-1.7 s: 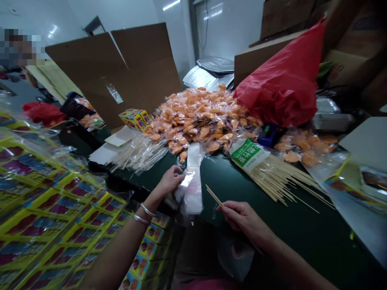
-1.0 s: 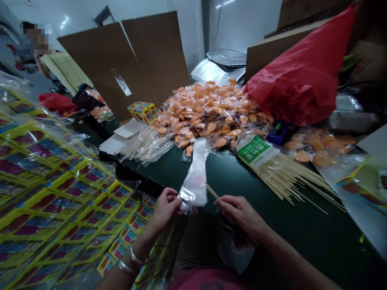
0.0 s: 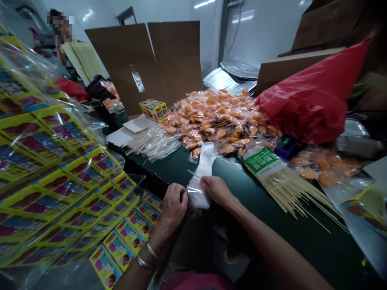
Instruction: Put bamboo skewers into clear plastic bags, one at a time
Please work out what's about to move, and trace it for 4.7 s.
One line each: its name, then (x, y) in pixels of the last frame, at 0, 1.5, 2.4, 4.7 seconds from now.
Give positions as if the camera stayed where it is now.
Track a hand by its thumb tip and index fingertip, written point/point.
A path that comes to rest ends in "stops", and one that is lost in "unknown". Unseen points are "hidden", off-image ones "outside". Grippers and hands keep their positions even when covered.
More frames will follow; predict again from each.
small bunch of bamboo skewers: (210, 185) (218, 203) (210, 182) (330, 246)
clear plastic bag: (196, 190) (202, 187) (208, 179) (330, 246)
left hand: (186, 193)/(186, 196) (220, 210)/(211, 198) (212, 192)/(213, 189) (260, 259)/(261, 247)
right hand: (204, 182)/(203, 187) (218, 193)/(213, 184) (206, 151)/(203, 155) (334, 204)/(318, 205)

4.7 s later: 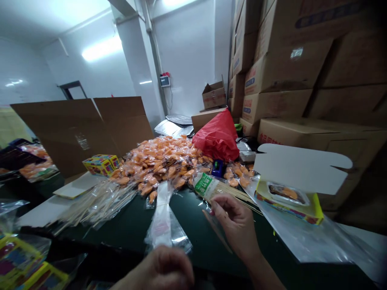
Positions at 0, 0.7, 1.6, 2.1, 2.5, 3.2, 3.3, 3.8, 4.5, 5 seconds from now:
small bunch of bamboo skewers: (218, 231) (201, 259) hidden hidden hidden hidden hidden hidden hidden hidden
clear plastic bag: (218, 231) (203, 259) hidden hidden hidden hidden hidden hidden hidden hidden
small bunch of bamboo skewers: hidden hidden hidden (241, 207) (242, 227) (218, 225) (214, 227) (212, 221) (207, 219) (204, 236)
left hand: (190, 271)/(195, 261) (197, 221)/(199, 226) unknown
right hand: (213, 203)/(210, 207) (205, 225)/(203, 232) (233, 208)/(233, 211) (255, 216)/(257, 223) (253, 243)/(260, 259) (222, 234)/(219, 220) (215, 229)/(212, 226) (209, 220)/(209, 227) (202, 217)/(200, 225) (200, 237)/(197, 243)

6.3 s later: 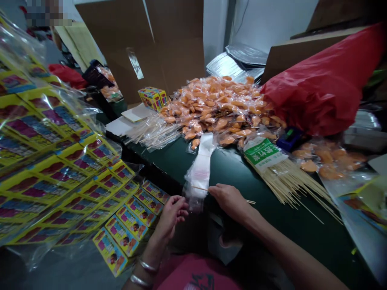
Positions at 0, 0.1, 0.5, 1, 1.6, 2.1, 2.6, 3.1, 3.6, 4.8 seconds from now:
small bunch of bamboo skewers: (224, 194) (224, 195) (222, 195) (228, 210) (227, 216) (223, 225) (221, 219) (222, 221) (230, 231) (226, 220)
clear plastic bag: (195, 192) (194, 191) (193, 191) (194, 191) (194, 191) (195, 184) (196, 186) (196, 181) (196, 181) (193, 186)
left hand: (186, 198)/(182, 199) (191, 207)/(185, 206) (194, 211)/(193, 214) (200, 207)/(198, 205) (200, 205)/(201, 204) (200, 202)/(201, 201) (191, 193)/(186, 187) (192, 193)/(197, 200) (193, 207)/(188, 205) (194, 202)/(195, 194)
right hand: (213, 192)/(212, 198) (213, 192)/(213, 198) (214, 194)/(212, 198) (217, 206)/(214, 212) (219, 214)/(211, 209) (209, 203)/(203, 195) (209, 201)/(205, 194) (211, 205)/(205, 197) (219, 211)/(213, 205) (210, 208)/(202, 205)

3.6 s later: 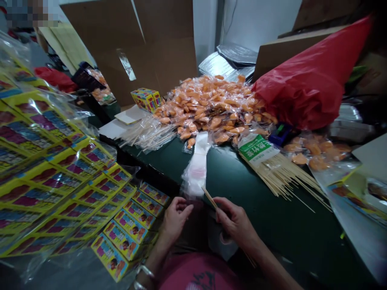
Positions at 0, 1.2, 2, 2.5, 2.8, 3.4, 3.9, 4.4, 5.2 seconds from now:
small bunch of bamboo skewers: (228, 226) (223, 216) (210, 218) (208, 219) (203, 213) (204, 197) (200, 162) (221, 144) (244, 168)
clear plastic bag: (193, 179) (190, 185) (189, 185) (188, 185) (187, 185) (197, 169) (202, 156) (221, 144) (246, 169)
left hand: (191, 206)/(187, 204) (192, 201)/(193, 193) (194, 203)/(190, 191) (189, 200)/(188, 193) (194, 204)/(195, 199) (202, 171)/(200, 174) (203, 166)/(201, 172) (216, 115)/(215, 120) (231, 136)/(233, 130)
right hand: (216, 208)/(210, 202) (207, 205)/(200, 204) (202, 206)/(199, 210) (199, 207)/(196, 211) (196, 203)/(194, 204) (205, 190)/(205, 168) (193, 139)/(192, 146) (220, 127)/(217, 119) (261, 148)/(257, 151)

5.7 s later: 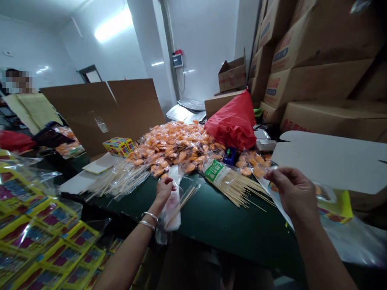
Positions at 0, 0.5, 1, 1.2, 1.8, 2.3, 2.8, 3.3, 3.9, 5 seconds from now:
small bunch of bamboo skewers: (183, 204) (188, 198) (176, 192) (177, 195) (198, 198) (208, 191) (227, 199) (234, 203) stops
clear plastic bag: (181, 204) (187, 198) (175, 194) (177, 197) (198, 199) (207, 192) (225, 201) (233, 204) stops
clear plastic bag: hidden hidden hidden hidden (175, 230) (179, 223) (177, 179) (187, 183) (195, 188) (191, 212)
left hand: (175, 183)/(173, 181) (179, 176)/(178, 174) (170, 187)/(170, 185) (167, 191)/(168, 188) (153, 220)/(155, 220) (168, 184)/(170, 180) (171, 182)/(167, 182) (183, 189)/(179, 182) (194, 195)/(203, 196) (185, 215)/(186, 200)
right hand: (267, 174)/(269, 174) (196, 188)/(194, 195) (171, 191)/(175, 192) (183, 193)/(186, 193) (185, 180)/(187, 180) (203, 169)/(208, 169) (225, 179)/(227, 179) (233, 180)/(235, 181) (236, 180)/(237, 182) (232, 181)/(234, 182)

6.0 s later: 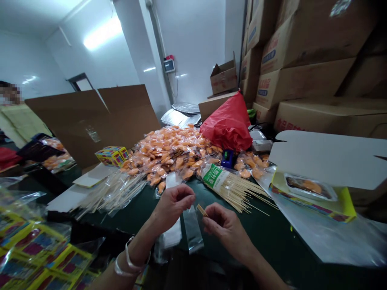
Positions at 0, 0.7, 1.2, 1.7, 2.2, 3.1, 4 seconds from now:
small bunch of bamboo skewers: (213, 224) (213, 244) (221, 252) (205, 238) (195, 261) (114, 193) hidden
clear plastic bag: (213, 226) (215, 244) (221, 250) (207, 238) (197, 261) (114, 193) hidden
left hand: (197, 197)/(195, 199) (212, 209)/(212, 213) (182, 198)/(184, 202) (165, 236)/(171, 227) (195, 215)/(193, 215) (113, 194)/(109, 193) unknown
right hand: (203, 215)/(204, 217) (212, 211)/(208, 216) (213, 218)/(209, 226) (204, 208)/(203, 210) (208, 214)/(202, 218) (208, 216)/(210, 220) (240, 194)/(239, 196)

